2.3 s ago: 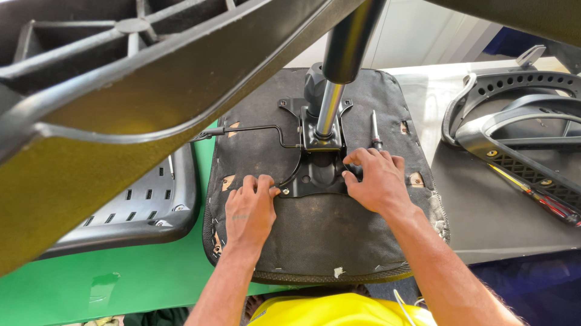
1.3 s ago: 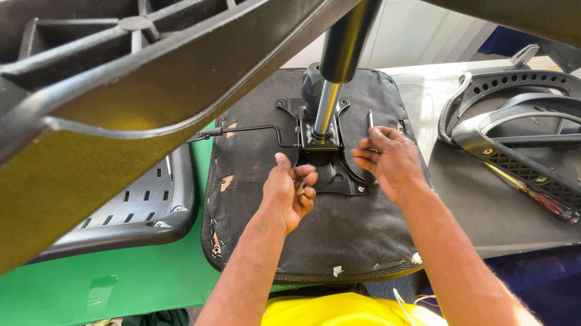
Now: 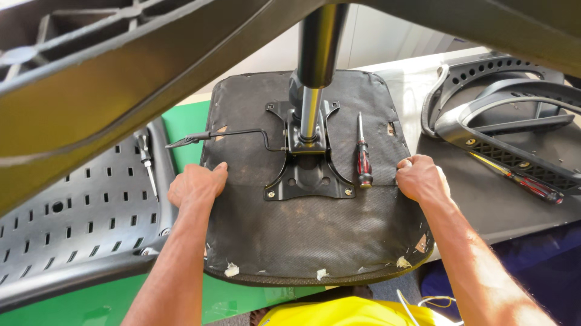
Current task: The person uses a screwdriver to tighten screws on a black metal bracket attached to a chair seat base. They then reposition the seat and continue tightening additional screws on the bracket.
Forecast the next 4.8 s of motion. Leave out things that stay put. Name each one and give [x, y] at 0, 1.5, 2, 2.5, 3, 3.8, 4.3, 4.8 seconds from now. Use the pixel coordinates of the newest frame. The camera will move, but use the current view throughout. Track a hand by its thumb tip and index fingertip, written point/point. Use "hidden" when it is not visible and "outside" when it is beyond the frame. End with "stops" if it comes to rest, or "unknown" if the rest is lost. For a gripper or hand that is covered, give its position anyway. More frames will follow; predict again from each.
black chair seat with metal bracket, gas lift and star base: [310, 174] [313, 178] [308, 173] [321, 168] [318, 162] [317, 161] [316, 165] [314, 156]
left hand: [225, 166]/[204, 183] [231, 241]/[212, 245] [228, 231]/[208, 234] [229, 198]/[215, 203] [223, 171]/[195, 175] [289, 221]/[249, 233] [280, 222]/[247, 230] [249, 203]/[226, 210]
right hand: [403, 162]/[402, 166] [395, 166]/[455, 179] [395, 173]/[413, 189] [410, 182]/[417, 193] [385, 189]/[394, 206] [361, 172]/[366, 149] [333, 119]/[348, 110] [321, 105]/[337, 99]

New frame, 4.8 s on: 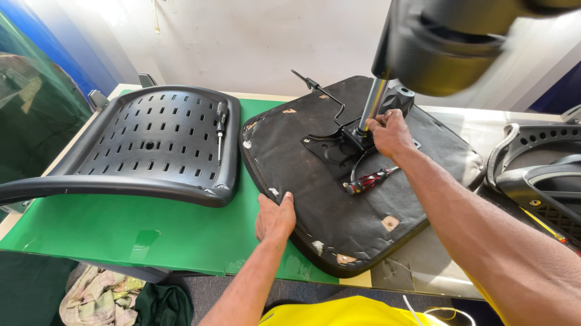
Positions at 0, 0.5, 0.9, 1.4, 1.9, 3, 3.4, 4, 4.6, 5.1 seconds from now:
small metal screw: hidden hidden hidden hidden hidden hidden hidden [431, 180] [414, 167] [411, 174]
left hand: [289, 195]/[267, 199] [266, 168]/[248, 166] [303, 209]/[248, 191] [301, 204]/[254, 182] [275, 191]/[244, 176] [331, 185]/[307, 163] [331, 185]/[308, 164] [329, 183]/[308, 162] [331, 185]/[310, 166] [332, 183]/[311, 166]
right hand: [369, 120]/[383, 117] [363, 126]/[384, 123] [437, 163]/[456, 152] [450, 169]/[505, 182] [434, 188]/[493, 201] [408, 182]/[425, 170] [414, 180]/[421, 175] [429, 180]/[426, 172] [421, 168]/[417, 165] [418, 175]/[413, 170]

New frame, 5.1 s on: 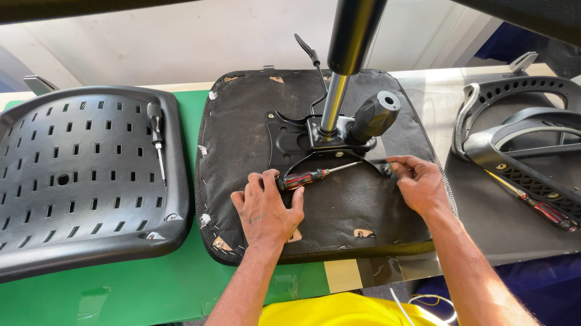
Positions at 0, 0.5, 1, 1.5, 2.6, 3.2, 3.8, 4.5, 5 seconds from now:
red and black screwdriver with silver cap: [316, 176] [316, 176] [316, 176] [316, 176] [320, 162] [447, 124] [430, 118] [435, 114] [441, 116]
left hand: [301, 192]/[274, 173] [301, 190]/[274, 174] [301, 191]/[275, 173] [301, 194]/[275, 176] [315, 164]/[308, 156] [397, 172]/[384, 155] [390, 162]/[384, 157] [389, 162]/[387, 157] [395, 166]/[382, 156]
right hand: [393, 167]/[388, 161] [390, 169]/[390, 163] [389, 173]/[390, 165] [387, 175]/[389, 163] [338, 187]/[346, 146] [421, 135]/[439, 110] [406, 130]/[416, 105] [409, 130]/[446, 72] [442, 109]/[459, 71]

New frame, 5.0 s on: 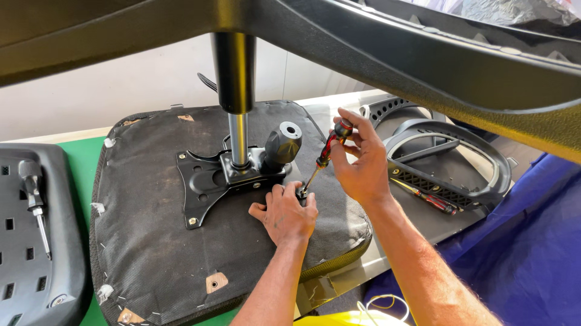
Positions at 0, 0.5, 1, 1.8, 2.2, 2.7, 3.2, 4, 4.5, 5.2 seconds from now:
red and black screwdriver with silver cap: [327, 152] [322, 154] [311, 155] [318, 154] [321, 154] [321, 158] [324, 160] [318, 160] [318, 161] [313, 161]
right hand: [334, 142]/[340, 110] [318, 142]/[334, 121] [307, 146]/[313, 122] [317, 148]/[326, 124] [331, 147]/[334, 121] [321, 153]/[338, 129] [334, 155]/[343, 127] [325, 154]/[334, 132] [318, 153]/[331, 132] [308, 158]/[312, 131]

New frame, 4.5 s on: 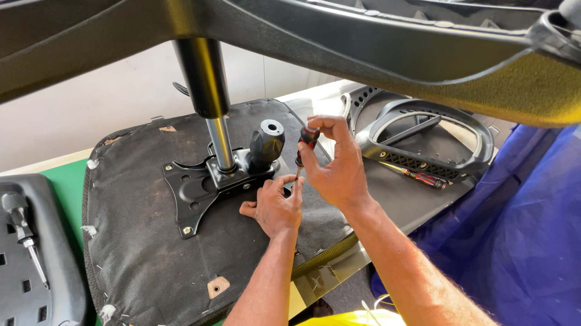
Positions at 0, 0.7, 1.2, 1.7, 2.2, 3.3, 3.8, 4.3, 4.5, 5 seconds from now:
left hand: [302, 179]/[295, 181] [303, 182]/[293, 178] [301, 182]/[296, 183] [302, 183]/[294, 183] [298, 183]/[296, 180] [300, 196]/[291, 191] [299, 204]/[293, 196] [288, 208]/[286, 204] stops
right hand: [302, 146]/[313, 124] [292, 151]/[294, 124] [311, 146]/[315, 120] [290, 150]/[315, 130] [307, 157]/[306, 130] [316, 135]/[311, 108] [301, 140]/[302, 109] [311, 142]/[303, 114] [302, 142]/[312, 115] [310, 138]/[317, 114]

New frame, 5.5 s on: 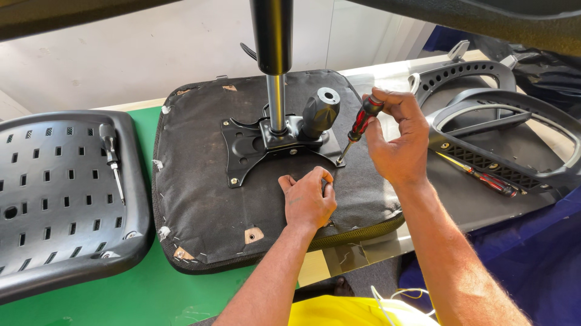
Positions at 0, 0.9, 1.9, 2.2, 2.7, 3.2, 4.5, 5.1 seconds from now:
right hand: [369, 118]/[375, 95] [358, 121]/[378, 103] [365, 118]/[377, 92] [370, 124]/[377, 92] [362, 123]/[381, 102] [359, 126]/[383, 105] [361, 122]/[368, 93] [372, 124]/[377, 97]

